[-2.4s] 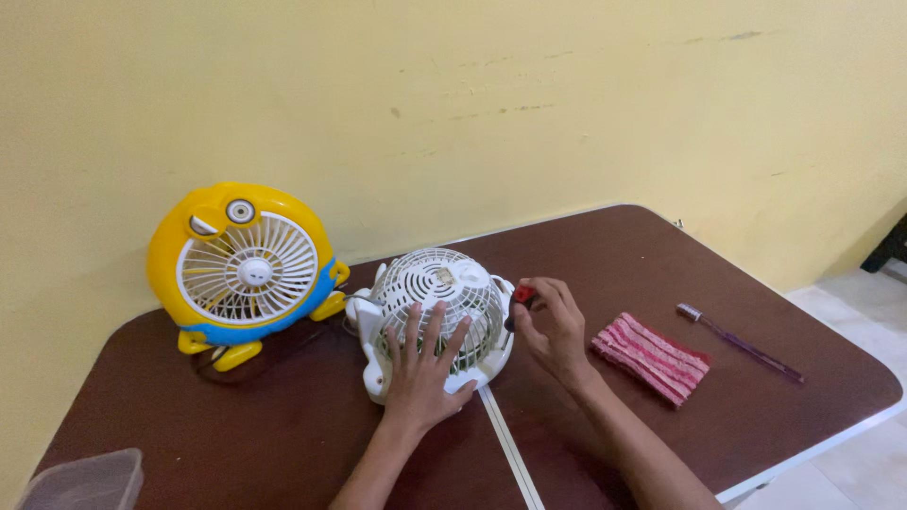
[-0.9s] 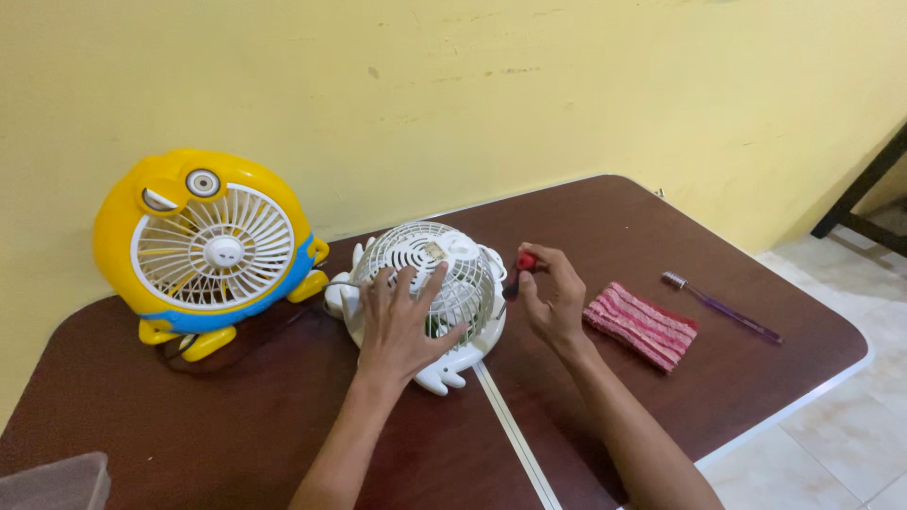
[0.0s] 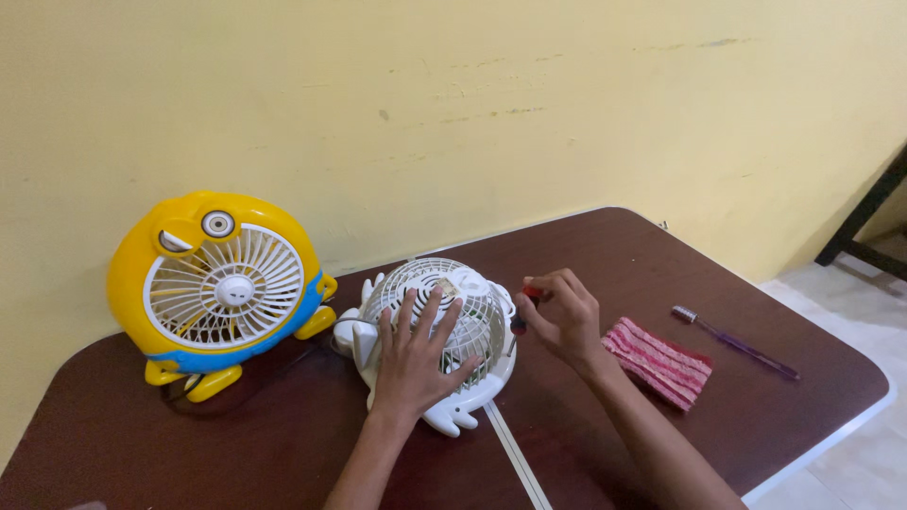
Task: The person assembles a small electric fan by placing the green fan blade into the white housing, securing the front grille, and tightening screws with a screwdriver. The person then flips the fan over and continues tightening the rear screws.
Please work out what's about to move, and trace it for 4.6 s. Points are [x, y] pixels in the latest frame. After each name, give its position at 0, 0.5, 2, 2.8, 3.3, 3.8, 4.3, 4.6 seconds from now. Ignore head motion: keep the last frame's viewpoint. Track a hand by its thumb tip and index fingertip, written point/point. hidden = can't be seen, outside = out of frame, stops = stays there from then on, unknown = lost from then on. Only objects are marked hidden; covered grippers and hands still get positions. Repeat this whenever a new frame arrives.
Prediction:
left hand: [481, 363]/[459, 301] [478, 359]/[453, 301] [469, 361]/[453, 305] [469, 361]/[453, 305] [474, 364]/[455, 304] [473, 363]/[458, 307] [464, 367]/[455, 301] [445, 370]/[424, 300]

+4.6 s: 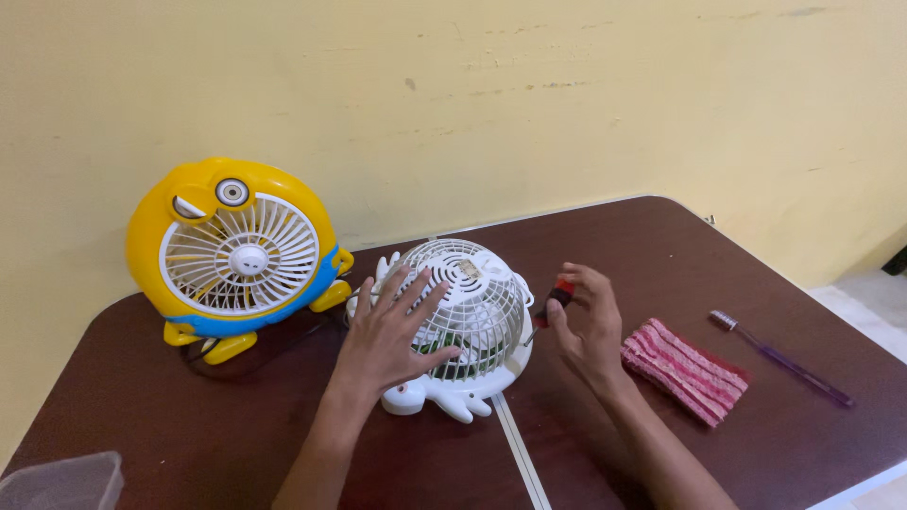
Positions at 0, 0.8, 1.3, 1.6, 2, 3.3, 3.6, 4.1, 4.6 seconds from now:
red and black screwdriver: [551, 305] [550, 321] [532, 335] [536, 331] [529, 338] stops
left hand: [460, 359]/[444, 284] [485, 351]/[469, 287] stops
right hand: [552, 300]/[572, 274] [554, 312]/[575, 287] [534, 329]/[555, 298] [538, 329]/[561, 300] [531, 334]/[552, 306] [530, 320]/[557, 303] [534, 322]/[557, 305] [534, 324]/[558, 314] [534, 325]/[558, 315]

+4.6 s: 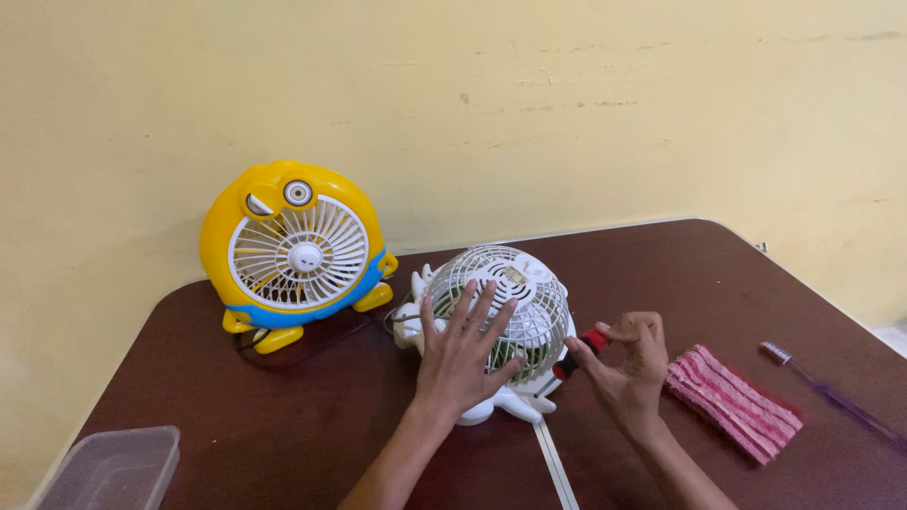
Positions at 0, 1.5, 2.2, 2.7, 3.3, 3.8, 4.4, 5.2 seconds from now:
red and black screwdriver: [571, 360] [572, 357] [568, 356] [574, 360] [592, 334] [597, 331] [610, 341] [557, 364]
left hand: [524, 364]/[513, 301] [526, 362]/[514, 302] [514, 359]/[507, 299] [488, 368]/[485, 290] [515, 377]/[516, 306] [526, 382]/[525, 309] [534, 381]/[534, 310] [534, 374]/[535, 312]
right hand: [576, 341]/[601, 334] [580, 342]/[602, 321] [574, 348]/[588, 316] [580, 343]/[599, 325] [604, 325]/[614, 292] [603, 320]/[630, 295] [628, 328]/[662, 304] [549, 361]/[586, 328]

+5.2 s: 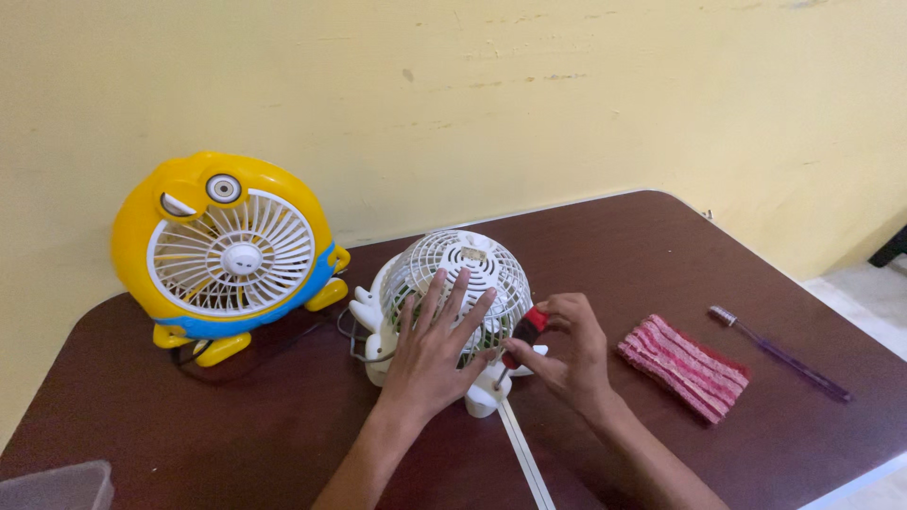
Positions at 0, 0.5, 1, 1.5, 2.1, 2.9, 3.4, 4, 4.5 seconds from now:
left hand: [497, 357]/[494, 295] [494, 356]/[494, 294] [494, 355]/[494, 293] [494, 355]/[493, 293] [492, 354]/[493, 292] [492, 353]/[492, 291] [484, 339]/[491, 295] [479, 345]/[489, 299] [482, 346]/[492, 299]
right hand: [510, 344]/[545, 307] [532, 327]/[546, 308] [526, 328]/[550, 312] [522, 330]/[544, 309] [535, 328]/[542, 307] [537, 330]/[537, 304] [534, 334]/[539, 301] [541, 333]/[542, 307] [524, 335]/[546, 317]

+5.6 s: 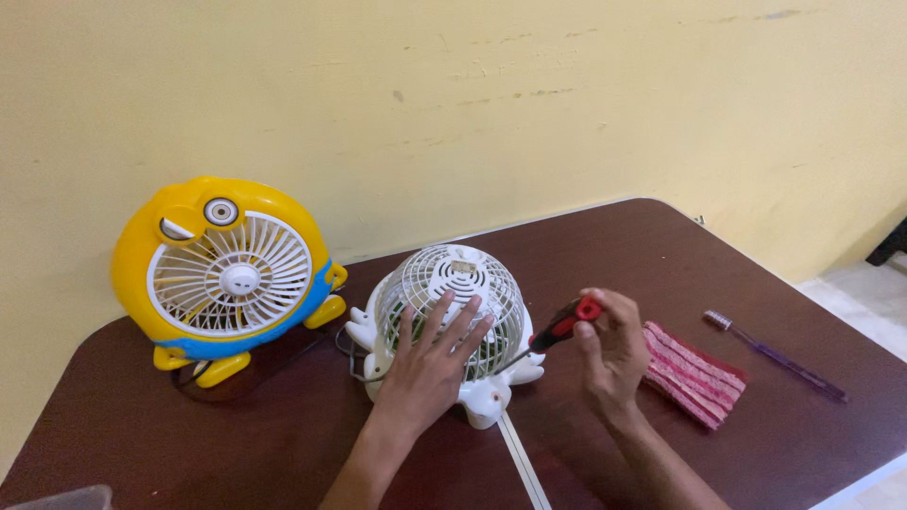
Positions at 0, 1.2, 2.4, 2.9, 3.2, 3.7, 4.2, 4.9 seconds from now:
red and black screwdriver: [550, 334] [571, 315] [546, 322] [545, 316] [543, 317] [557, 329] [591, 301] [577, 300]
left hand: [452, 355]/[489, 318] [497, 382]/[500, 326] [497, 386]/[502, 330] [489, 382]/[499, 329] [483, 383]/[495, 328] [470, 397]/[494, 336] [437, 394]/[470, 345] [496, 380]/[488, 320]
right hand: [581, 322]/[587, 297] [594, 300]/[606, 276] [543, 311]/[558, 286] [542, 310]/[565, 286] [535, 315]/[561, 288] [561, 325]/[581, 301] [599, 292]/[625, 267] [574, 293]/[601, 269]

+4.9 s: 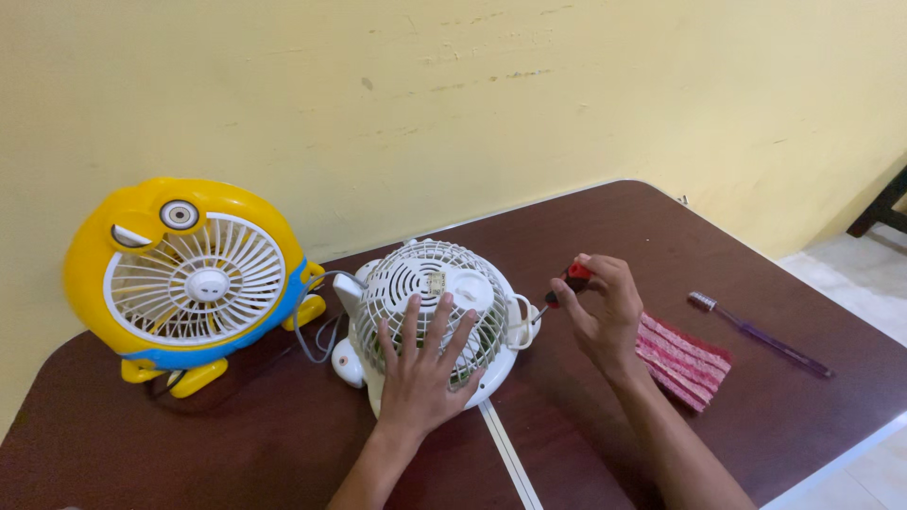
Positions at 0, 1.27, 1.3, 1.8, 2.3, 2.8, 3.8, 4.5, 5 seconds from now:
white electric fan: [434, 320] [436, 322] [436, 322] [433, 324] [433, 322] [432, 323] [436, 327] [442, 328] [443, 340]
red and black screwdriver: [561, 290] [558, 303] [557, 301] [562, 297] [561, 297] [564, 298] [575, 285] [573, 291] [554, 311]
left hand: [482, 375]/[471, 315] [473, 380]/[470, 321] [472, 379]/[471, 321] [481, 389]/[469, 322] [487, 385]/[465, 321] [480, 379]/[459, 323] [493, 374]/[470, 308] [473, 383]/[485, 330] [464, 405]/[494, 340]
right hand: [558, 283]/[584, 257] [561, 288]/[577, 264] [562, 288]/[578, 261] [574, 281]/[588, 260] [569, 284]/[585, 258] [575, 282]/[591, 258] [593, 279]/[615, 256] [589, 279]/[612, 257] [549, 300]/[573, 272]

